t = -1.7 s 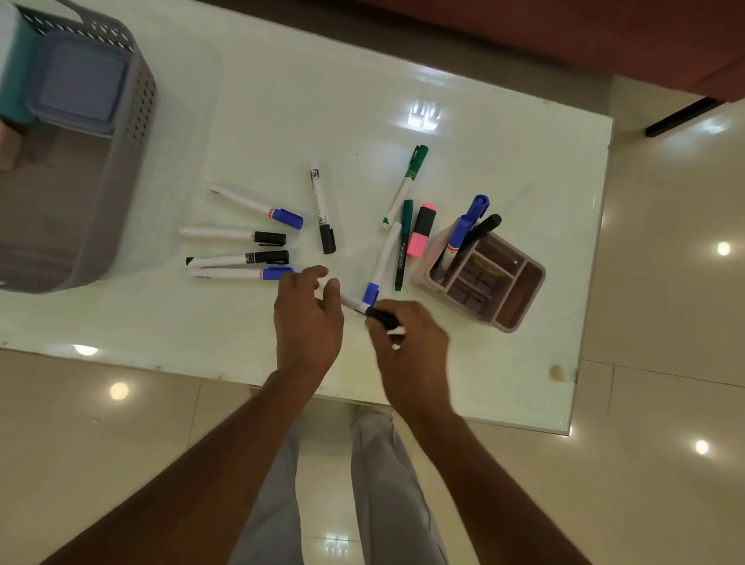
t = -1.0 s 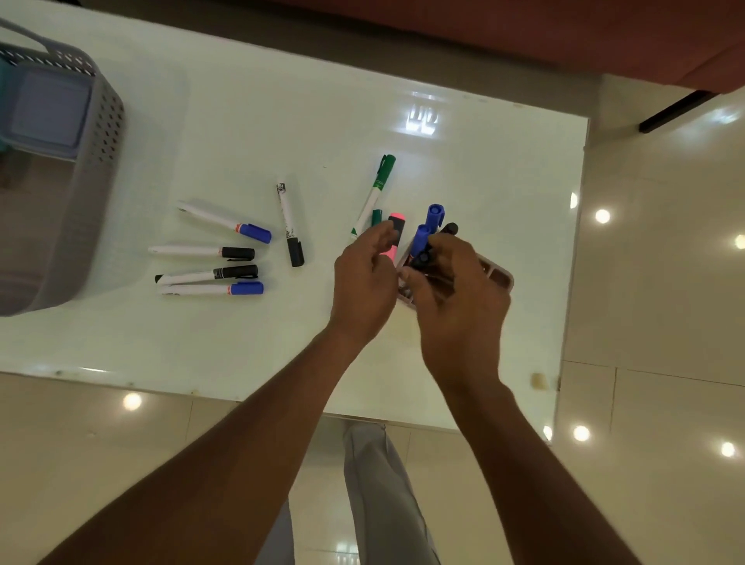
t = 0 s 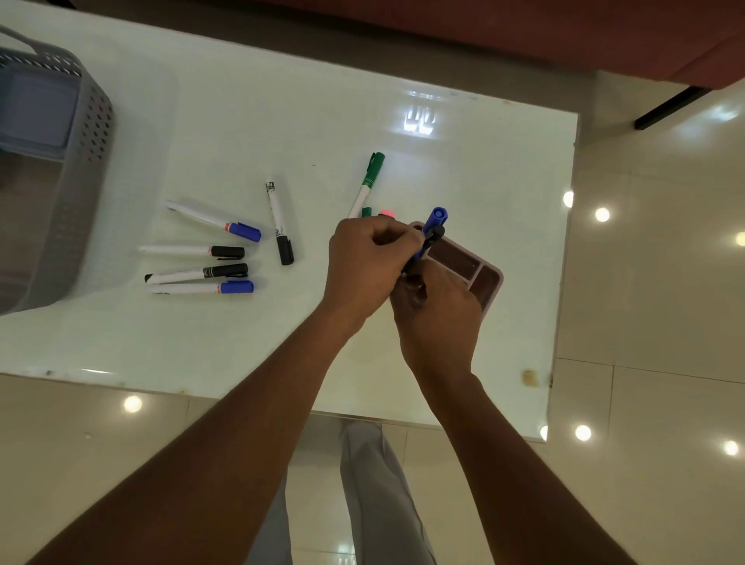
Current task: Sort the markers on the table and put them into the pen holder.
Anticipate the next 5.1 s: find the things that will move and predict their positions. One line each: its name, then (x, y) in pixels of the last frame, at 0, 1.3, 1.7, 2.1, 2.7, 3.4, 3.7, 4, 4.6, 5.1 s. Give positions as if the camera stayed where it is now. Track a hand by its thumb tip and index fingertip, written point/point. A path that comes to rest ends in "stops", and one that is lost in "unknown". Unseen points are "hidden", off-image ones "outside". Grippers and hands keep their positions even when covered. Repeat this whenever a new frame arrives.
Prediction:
white marker with black cap: (278, 224) (326, 226) (420, 216) (522, 226) (429, 255) (426, 232) (426, 237) stops
left hand: (414, 230)/(416, 234) (333, 219)/(327, 219) (416, 176)/(421, 192) (423, 253)/(414, 209) (415, 279)/(408, 258) (431, 260)/(432, 209) (424, 266)/(421, 213) (427, 274)/(400, 224) (419, 283)/(394, 245) (243, 298)/(247, 269)
right hand: (397, 274)/(401, 272) (387, 273)/(392, 246) (433, 218)/(426, 215) (527, 217)/(539, 215) (417, 255)/(421, 241) (439, 242)/(427, 218) (434, 249)/(433, 216) (440, 262)/(441, 231) (424, 276)/(421, 257) (267, 298)/(268, 291)

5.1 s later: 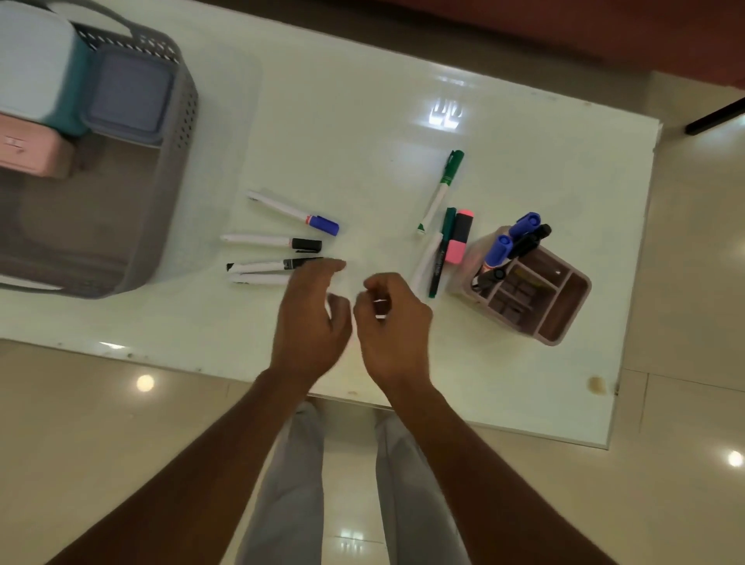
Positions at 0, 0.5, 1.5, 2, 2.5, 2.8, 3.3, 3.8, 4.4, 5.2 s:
white marker with black cap: (272, 241) (283, 242) (487, 297) (577, 275) (627, 297) (614, 291) (605, 287) (612, 280) stops
white marker with blue cap: (265, 280) (303, 279) (594, 297) (583, 273) (594, 267) stops
white marker with blue cap: (424, 263) (424, 263) (424, 263) (424, 263) (424, 263) (424, 263) (424, 263) (424, 263) (428, 241) (663, 304)
left hand: (339, 293)/(340, 264) (279, 246)/(284, 229) (495, 302)/(492, 277) (585, 282)/(574, 259) (635, 301)/(621, 279) (606, 304)/(593, 279) (560, 332)/(541, 313) (420, 296)/(404, 281) (409, 203)/(415, 216) (454, 223)/(440, 214)
right hand: (362, 295)/(362, 288) (300, 262)/(316, 287) (615, 292)/(617, 285) (588, 281)/(584, 262) (667, 310)/(673, 279) (606, 293)/(612, 274) (590, 296)/(630, 267) (440, 306)/(432, 305) (416, 243)/(422, 239) (669, 295)/(689, 297)

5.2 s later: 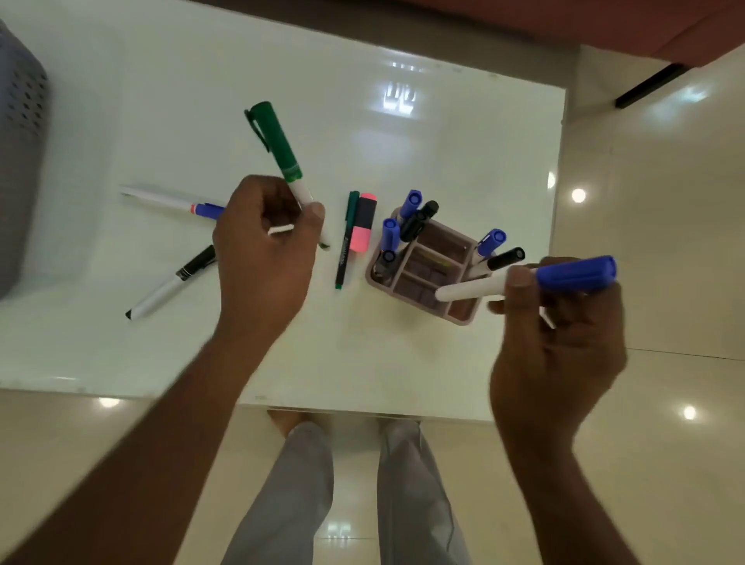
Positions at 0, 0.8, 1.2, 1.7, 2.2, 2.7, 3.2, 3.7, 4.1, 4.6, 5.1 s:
white marker with blue cap: (526, 280) (482, 272) stops
white marker with green cap: (291, 175) (484, 290) (505, 285) (469, 306) (466, 317) stops
white marker with black cap and black end: (175, 281) (175, 281) (175, 281) (175, 281) (175, 281) (175, 281) (192, 289) (424, 278) (541, 273) (483, 296) (489, 303)
white marker with blue cap: (178, 204) (178, 204) (178, 204) (178, 204) (178, 204) (178, 204) (183, 212) (332, 259) (479, 254) (477, 257) (611, 229)
left hand: (314, 205)/(300, 197) (489, 314)/(472, 291) (484, 302)/(485, 281) (454, 332)/(450, 294) (403, 352)/(399, 325) (161, 294)/(171, 277) (181, 213)/(192, 193) (334, 280)/(323, 257) (481, 263)/(479, 236) (474, 265)/(472, 242) (505, 252)/(508, 246)
right hand: (524, 270)/(544, 270) (526, 316)/(535, 290) (499, 290)/(499, 271) (459, 312)/(461, 299) (456, 345)/(476, 328) (202, 293)/(210, 307) (189, 269)/(198, 288) (412, 270)/(445, 253) (532, 278)/(545, 260) (493, 303)/(486, 283) (644, 195)/(632, 182)

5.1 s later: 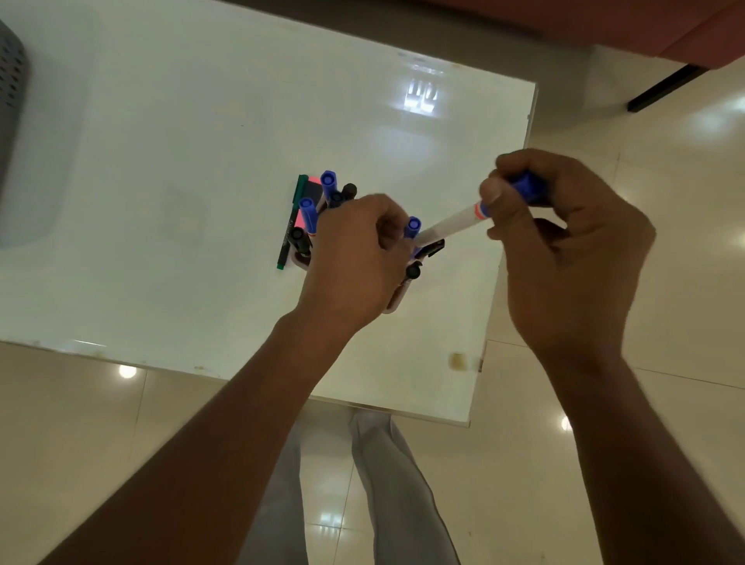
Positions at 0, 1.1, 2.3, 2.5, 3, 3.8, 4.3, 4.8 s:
white marker with blue cap: (477, 213) (409, 267) stops
thin dark green pen: (292, 221) (292, 221) (291, 216) (257, 205) (330, 255) (308, 250) (307, 254) (306, 258)
left hand: (411, 237)/(411, 232) (407, 267)/(405, 257) (283, 249)/(276, 249) (251, 249)/(252, 248) (306, 288)/(282, 226) (321, 271)/(311, 219) (311, 264)/(315, 226) (320, 278)/(309, 225)
right hand: (504, 178)/(501, 166) (421, 270)/(417, 248) (280, 292)/(265, 286) (258, 257)/(271, 248) (302, 249)/(319, 255) (300, 260)/(319, 239) (283, 237)/(300, 231) (290, 260)/(312, 245)

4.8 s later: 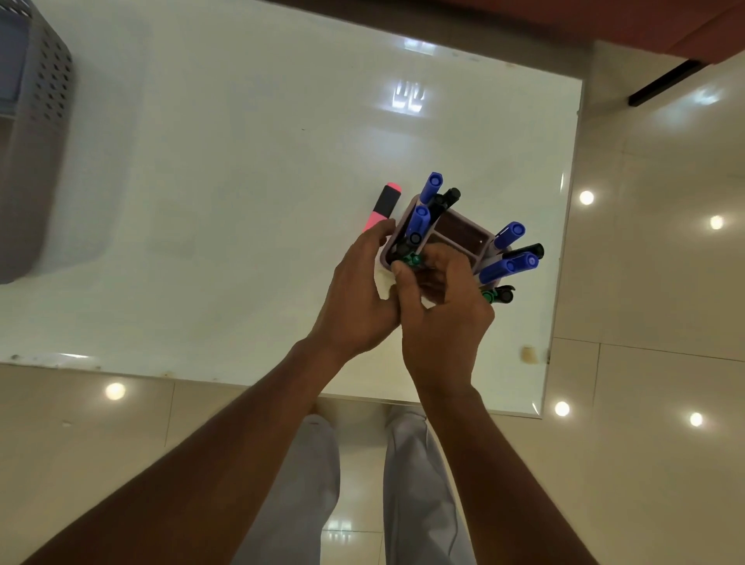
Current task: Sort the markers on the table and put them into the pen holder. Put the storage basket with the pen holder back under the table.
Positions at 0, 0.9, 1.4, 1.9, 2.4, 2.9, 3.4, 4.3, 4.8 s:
pink and black highlighter: (383, 207) (395, 183) (360, 171) (449, 222) (409, 255) (71, 262) stops
pink pen holder with compartments: (445, 249) (445, 249) (445, 249) (445, 249) (445, 249) (445, 249) (444, 256) (408, 245) (264, 196)
left hand: (417, 280)/(397, 227) (393, 197)/(381, 187) (419, 169)/(392, 134) (428, 186)/(436, 165) (397, 232)/(398, 239) (396, 232)/(392, 232) (395, 236)/(402, 226) (365, 240)/(386, 214) outside/(24, 110)
right hand: (400, 262)/(419, 246) (435, 273)/(451, 268) (529, 200)/(529, 180) (507, 235)/(508, 214) (437, 280)/(425, 264) (416, 293)/(432, 260) (510, 335)/(510, 320) (488, 286)/(468, 249) (221, 237)/(184, 190)

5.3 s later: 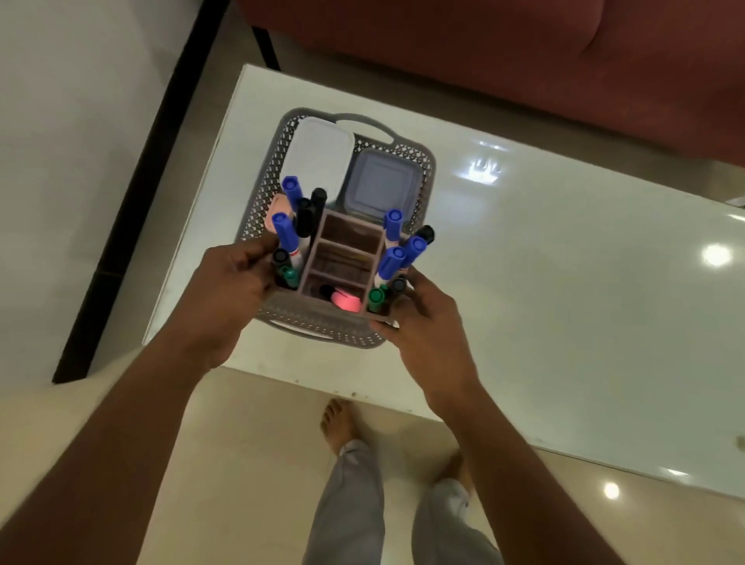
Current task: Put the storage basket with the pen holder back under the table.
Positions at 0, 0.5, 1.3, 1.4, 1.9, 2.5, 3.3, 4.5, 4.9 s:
pink pen holder with compartments: (340, 263) (327, 293) (339, 293) stops
gray perforated storage basket: (338, 225) (338, 225) (338, 225) (336, 227) (330, 262) (274, 545) outside (331, 312) (340, 290)
left hand: (275, 266)/(305, 243) (256, 303)/(283, 269) (236, 223)/(227, 216) (257, 236)/(244, 240) (242, 291)/(234, 307) outside outside (273, 333)/(273, 332) (287, 310)/(284, 303)
right hand: (400, 307)/(379, 275) (365, 316)/(354, 285) (400, 280)/(420, 275) (386, 282)/(404, 287) (400, 333)/(390, 357) outside outside (369, 358)/(364, 373) (373, 333)/(376, 333)

